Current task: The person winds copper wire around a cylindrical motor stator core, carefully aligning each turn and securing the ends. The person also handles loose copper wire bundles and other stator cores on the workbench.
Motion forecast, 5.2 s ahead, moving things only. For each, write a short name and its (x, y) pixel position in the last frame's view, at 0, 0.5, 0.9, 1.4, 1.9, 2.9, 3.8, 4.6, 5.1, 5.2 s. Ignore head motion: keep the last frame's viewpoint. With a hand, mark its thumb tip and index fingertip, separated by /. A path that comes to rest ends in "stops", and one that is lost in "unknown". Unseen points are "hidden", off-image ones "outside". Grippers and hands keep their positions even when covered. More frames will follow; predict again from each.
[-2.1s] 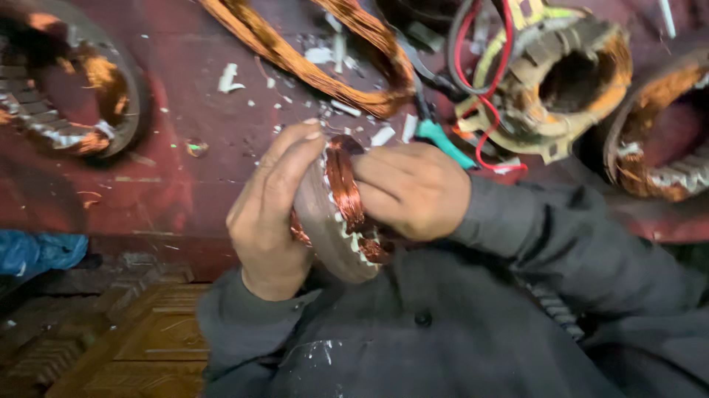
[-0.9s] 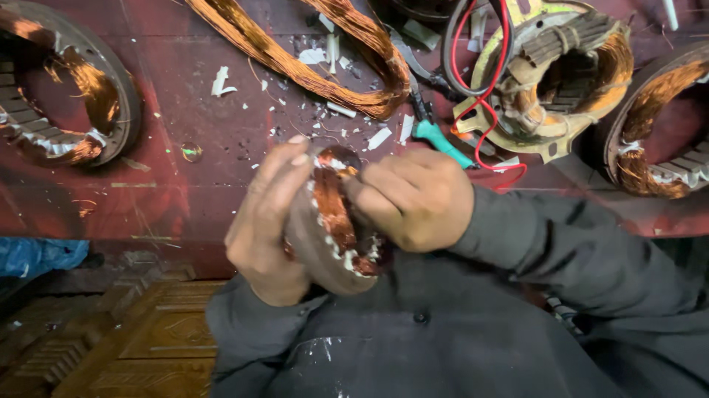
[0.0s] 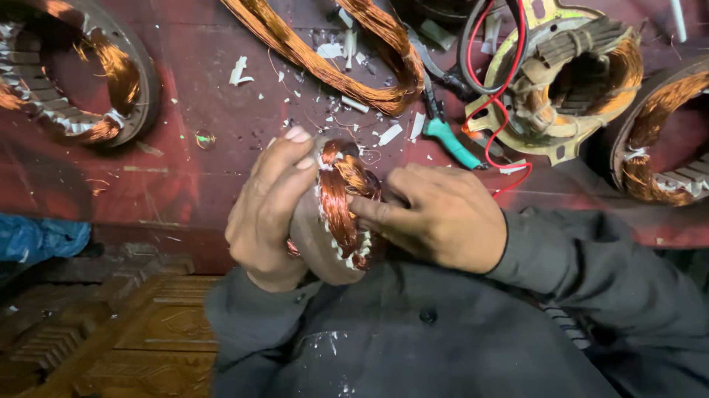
left hand: (326, 187)/(305, 162) (316, 184)/(302, 164) (323, 183)/(306, 157) (321, 173)/(309, 150) (318, 167)/(305, 141) (325, 181)/(314, 161) (336, 183)/(327, 161) (329, 179)/(316, 159) (338, 190)/(342, 168) (334, 180)/(339, 156)
right hand: (372, 227)/(347, 203) (347, 187)/(352, 160) (361, 194)/(346, 158) (352, 185)/(350, 156) (349, 206)/(348, 176) (375, 221)/(356, 178) (375, 222)/(350, 190) (368, 207)/(373, 187) (393, 231)/(391, 222) (402, 217)/(387, 204)

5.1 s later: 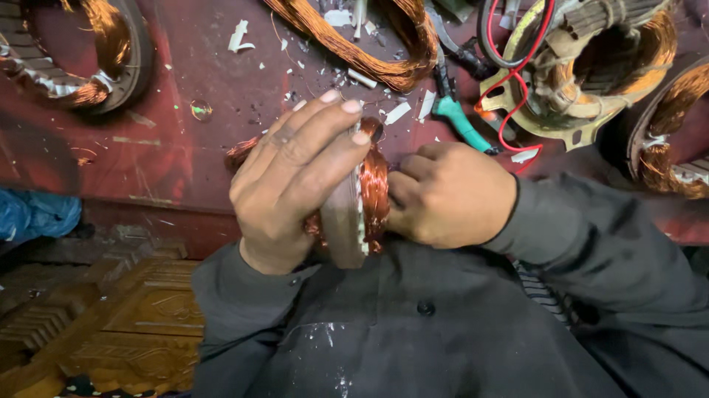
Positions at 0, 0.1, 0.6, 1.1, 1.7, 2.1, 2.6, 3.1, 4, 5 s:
stator core with copper windings: (350, 192) (351, 187) (352, 189) (345, 189) (357, 196) (355, 197) (335, 193) (330, 191) (331, 197) (326, 189)
copper wire coil: (240, 153) (241, 154) hidden hidden hidden hidden (268, 179) (258, 174) (256, 175) hidden
left hand: (353, 161)/(360, 136) (349, 150)/(358, 123) (353, 151)/(354, 127) (354, 153)/(346, 130) (364, 154)/(367, 137) (353, 160)/(355, 134) (298, 175)/(231, 163) (322, 220)/(314, 213) (340, 212)/(329, 194) (311, 207)/(295, 196)
right hand: (400, 215)/(398, 205) (411, 200)/(397, 186) (420, 204)/(388, 178) (397, 197)/(378, 161) (403, 198)/(389, 167) (439, 179)/(415, 157) (389, 181)/(388, 162) (387, 182)/(381, 168) (372, 254)/(377, 214) (370, 246)/(376, 204)

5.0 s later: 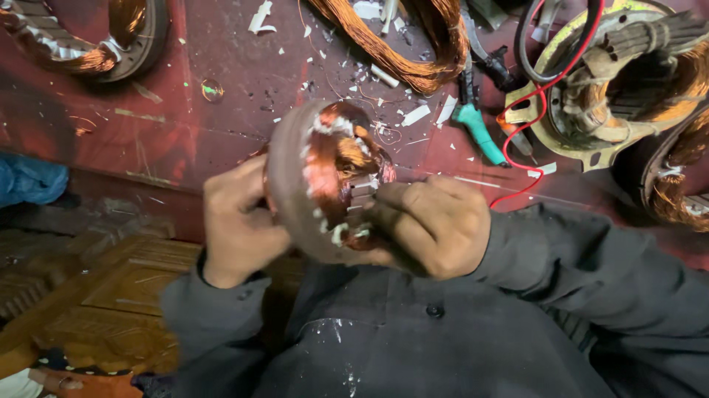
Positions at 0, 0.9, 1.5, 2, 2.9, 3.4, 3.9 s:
stator core with copper windings: (327, 181) (348, 184) (346, 183) (324, 182) (336, 185) stops
copper wire coil: hidden (276, 139) (274, 142) (256, 146) (258, 156) (352, 164) (351, 162)
left hand: (310, 198)/(294, 186) (325, 192)/(316, 170) (341, 196)/(334, 164) (332, 197)/(315, 158) (364, 192)/(346, 152) (360, 190)/(340, 152) (384, 180)/(360, 143)
right hand: (366, 244)/(377, 203) (420, 250)/(412, 227) (425, 245)/(418, 232) (392, 189)/(393, 161) (391, 188)/(395, 178) (377, 268)/(386, 220) (377, 244)/(378, 219)

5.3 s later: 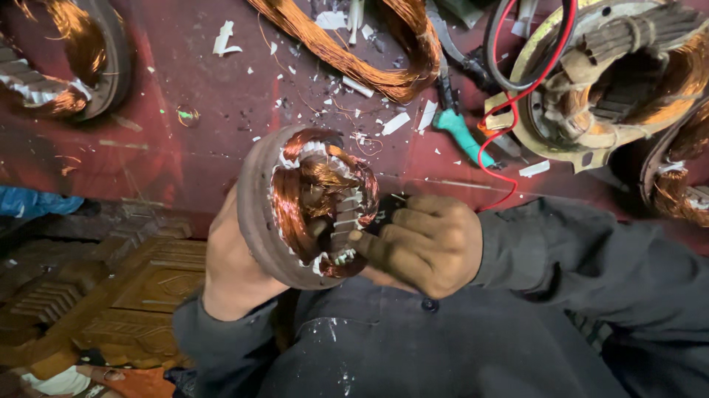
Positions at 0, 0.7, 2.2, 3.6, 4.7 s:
left hand: (328, 251)/(288, 175) (343, 204)/(327, 178) (333, 195)/(299, 161) (334, 193)/(302, 148) (331, 190)/(300, 144)
right hand: (364, 258)/(360, 232) (373, 201)/(356, 177) (367, 264)/(360, 233) (359, 261)/(357, 234) (362, 254)/(369, 225)

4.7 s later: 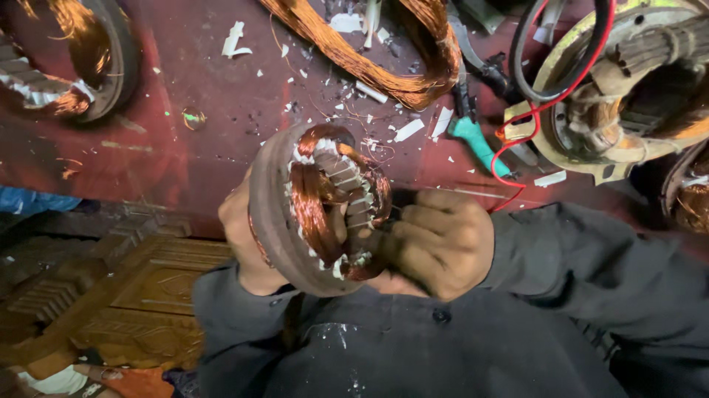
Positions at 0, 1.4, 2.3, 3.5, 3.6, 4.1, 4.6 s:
stator core with copper windings: (319, 208) (324, 210) (317, 215) (332, 185) (330, 179) (366, 138) (353, 142)
copper wire coil: (329, 193) (337, 195) (323, 193) (279, 235) (280, 226) (263, 216) (254, 212)
left hand: (341, 194)/(309, 145) (324, 206)/(300, 179) (332, 216)/(315, 183) (288, 264)/(272, 244) (287, 267)/(275, 240) (257, 245)/(213, 217) (215, 258)/(213, 251)
right hand: (370, 259)/(379, 231) (366, 248)/(371, 230) (368, 263)/(381, 241) (378, 258)/(390, 197) (389, 254)/(408, 188) (412, 225)/(440, 155) (398, 234)/(426, 156)

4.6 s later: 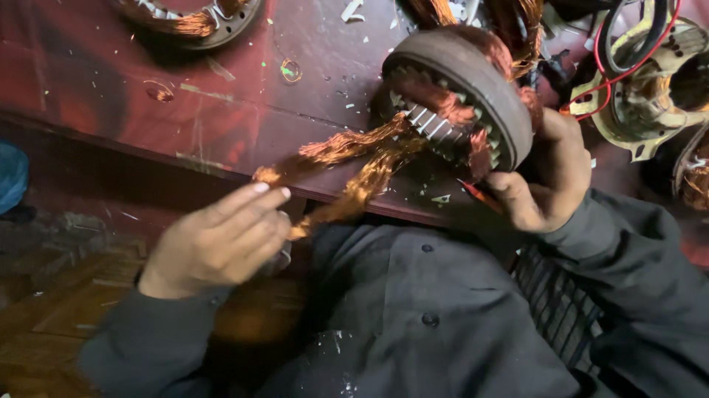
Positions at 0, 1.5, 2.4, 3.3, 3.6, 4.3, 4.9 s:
stator core with copper windings: (459, 102) (438, 165) (484, 145) (494, 134) (491, 136) (460, 159) (442, 153)
copper wire coil: (330, 177) (330, 140) (341, 156) (357, 175) (333, 151) (364, 116) (320, 103)
left hand: (280, 225)/(280, 216) (416, 191)/(423, 141) (411, 180)/(412, 142) (333, 242)/(326, 217) (272, 179)/(270, 182) (341, 174)/(345, 152) (442, 137)/(464, 60)
right hand: (499, 181)/(527, 112) (452, 231)/(490, 192) (459, 232)/(478, 168) (465, 219)/(490, 147) (466, 226)/(481, 168) (449, 218)/(464, 198) (496, 246)/(505, 188)

